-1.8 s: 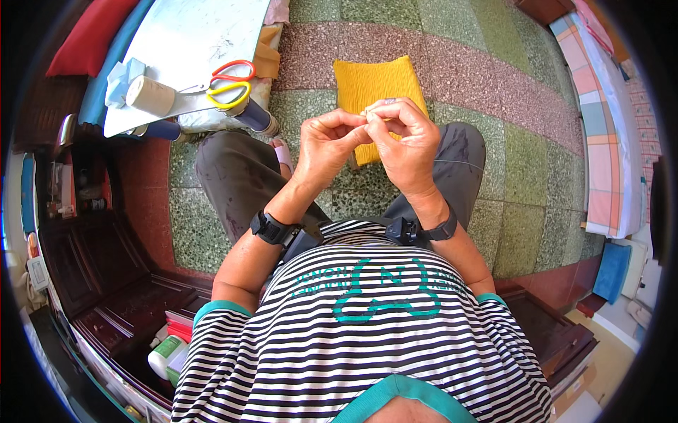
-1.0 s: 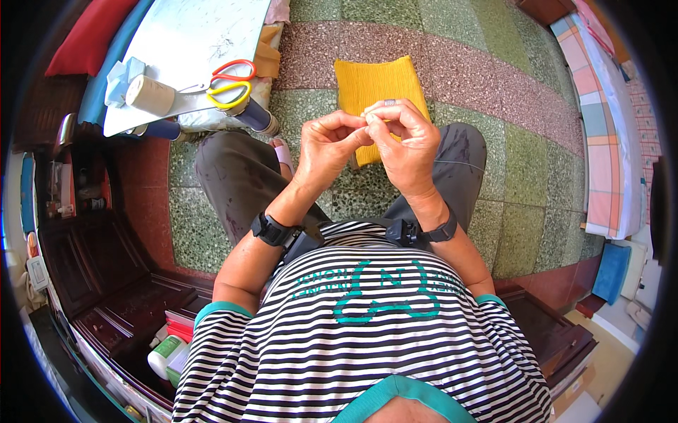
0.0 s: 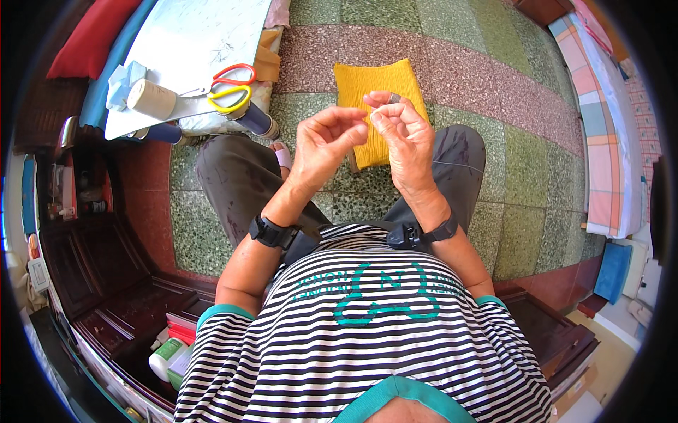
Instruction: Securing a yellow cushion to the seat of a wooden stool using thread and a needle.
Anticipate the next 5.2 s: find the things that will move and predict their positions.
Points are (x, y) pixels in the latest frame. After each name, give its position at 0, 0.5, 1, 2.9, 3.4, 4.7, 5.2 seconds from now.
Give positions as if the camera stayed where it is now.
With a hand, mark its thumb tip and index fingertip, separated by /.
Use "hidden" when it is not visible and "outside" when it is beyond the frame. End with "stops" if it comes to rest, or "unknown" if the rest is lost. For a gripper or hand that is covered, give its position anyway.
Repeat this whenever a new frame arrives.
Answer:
white thread with needle: (370, 116) (357, 120) (359, 123) (358, 68) outside (153, 43) hidden
left hand: (364, 129)/(364, 116) (353, 117)/(357, 117) (357, 130)/(362, 109) (256, 80)/(259, 93) unknown
right hand: (375, 115)/(376, 115) (362, 126)/(358, 126) (371, 125)/(362, 126) (503, 69)/(496, 56) unknown

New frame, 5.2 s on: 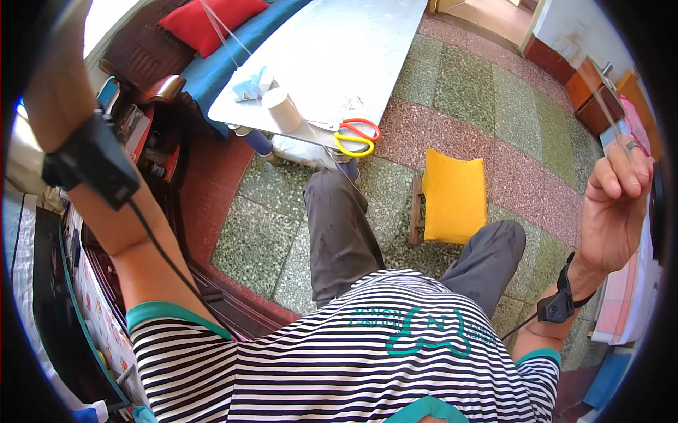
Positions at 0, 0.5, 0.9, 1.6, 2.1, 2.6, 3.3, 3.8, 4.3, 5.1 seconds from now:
white thread with needle: (222, 30) (368, 233) (471, 96) (412, 98) (456, 9) (497, 71) (486, 111) (486, 142) (485, 142) (476, 139)
right hand: (646, 187)/(649, 165) (643, 197)/(641, 165) (619, 159)/(615, 135) (575, 127)/(572, 116) (644, 200)/(645, 173) unknown

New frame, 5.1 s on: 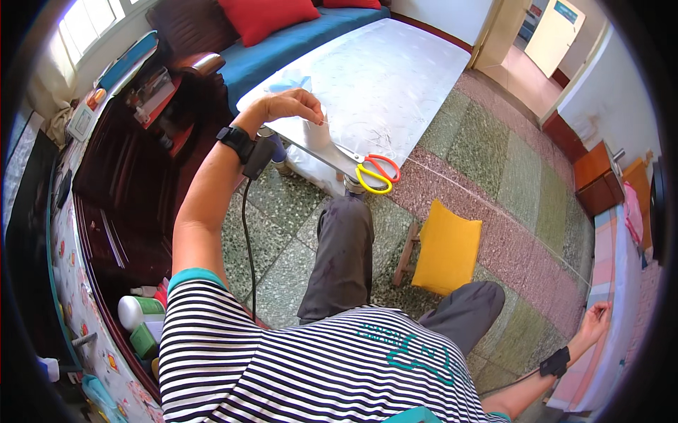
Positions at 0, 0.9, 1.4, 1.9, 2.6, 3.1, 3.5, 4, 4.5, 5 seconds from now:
white thread with needle: (487, 204) (450, 188) (461, 270) (413, 216) (419, 211) (410, 211) (421, 193) (394, 184) (372, 196) (462, 197)
left hand: (320, 122)/(320, 123) outside (425, 211)/(421, 213) (411, 214)/(409, 218) (404, 204)/(404, 207) (410, 206)/(407, 208) (412, 211)/(409, 214) (372, 177)/(373, 184) (366, 196)/(367, 195) (386, 339)/(411, 330)
right hand: (609, 309)/(610, 302) (598, 279)/(600, 266) (519, 234)/(512, 214) (409, 217)/(407, 211) (435, 222)/(438, 198) (408, 217)/(406, 213) (452, 180)/(436, 191) (419, 167)/(410, 180) (380, 176)/(383, 206) (485, 186)/(475, 200)

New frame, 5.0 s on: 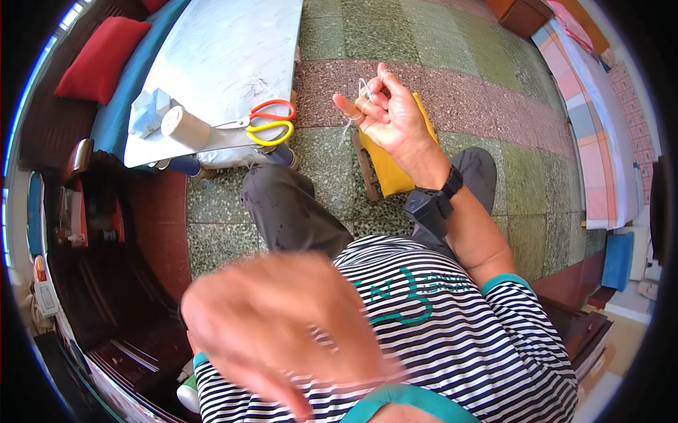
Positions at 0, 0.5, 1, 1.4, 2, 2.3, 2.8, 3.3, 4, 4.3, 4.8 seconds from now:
white thread with needle: (362, 93) (423, 111) (448, 125) (447, 137) (467, 144) (465, 134) (451, 144) (457, 141) (431, 162) (434, 159) (441, 147)
left hand: (293, 404)/(331, 368) (418, 159)/(417, 142) (441, 143)/(442, 138) (424, 117)/(432, 128) (413, 165)/(406, 164) (438, 142)/(435, 138) (443, 144)/(447, 152) (431, 153)/(433, 164) (423, 148)/(421, 147) (424, 174)/(418, 172) (416, 167)/(409, 165)
right hand: (382, 64)/(379, 88) (455, 89)/(448, 110) (479, 112)/(470, 129) (473, 131)/(457, 146) (489, 118)/(478, 127) (483, 119)/(472, 125) (467, 125)/(457, 131) (483, 122)/(472, 127) (456, 142)/(446, 158) (455, 130)/(445, 146) (464, 127)/(452, 141)

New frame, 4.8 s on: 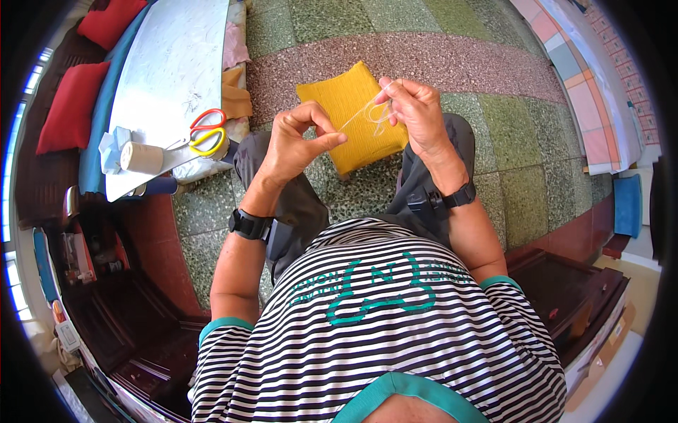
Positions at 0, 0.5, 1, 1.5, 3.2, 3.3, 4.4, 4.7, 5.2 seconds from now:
white thread with needle: (373, 110) (370, 103) (361, 111) (374, 137) (447, 167) stops
left hand: (343, 140)/(333, 140) (303, 122)/(295, 112) (201, 157)/(196, 156) (170, 175)/(169, 169) (385, 130)/(392, 122) (388, 129)/(395, 121) (177, 107)/(178, 102) (213, 95)/(208, 84) (317, 126)/(311, 126)
right hand: (384, 81)/(378, 100) (388, 83)/(383, 101) (505, 88)/(497, 79) (547, 115)/(542, 106) (487, 135)/(484, 129) (488, 137)/(486, 132) (483, 126)/(478, 120) (483, 126)/(480, 119) (491, 133)/(487, 126)

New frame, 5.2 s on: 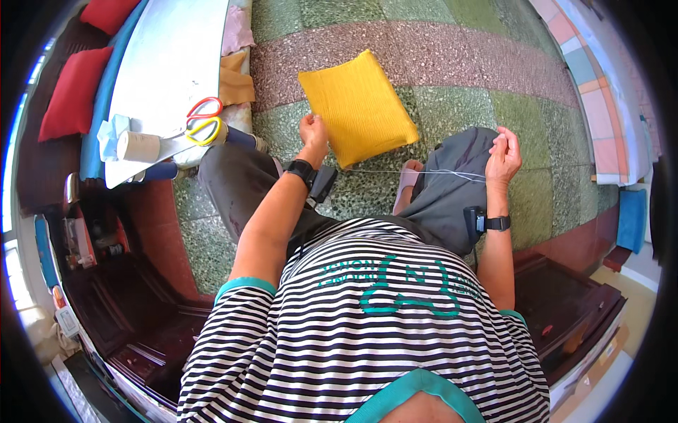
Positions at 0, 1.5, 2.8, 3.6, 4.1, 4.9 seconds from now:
wooden stool with yellow cushion: (357, 109) (356, 109) (369, 5) (392, 139) (355, 156) (350, 161)
left hand: (320, 115)/(314, 114) (325, 112)/(323, 117) (338, 42)/(318, 27) (339, 133)/(346, 120) (304, 175)/(313, 165) (295, 150)/(280, 150)
right hand: (501, 135)/(498, 127) (409, 123)/(418, 129) (438, 52)/(412, 70) (432, 100)/(423, 100) (399, 114)/(397, 105) (412, 128)/(419, 132)

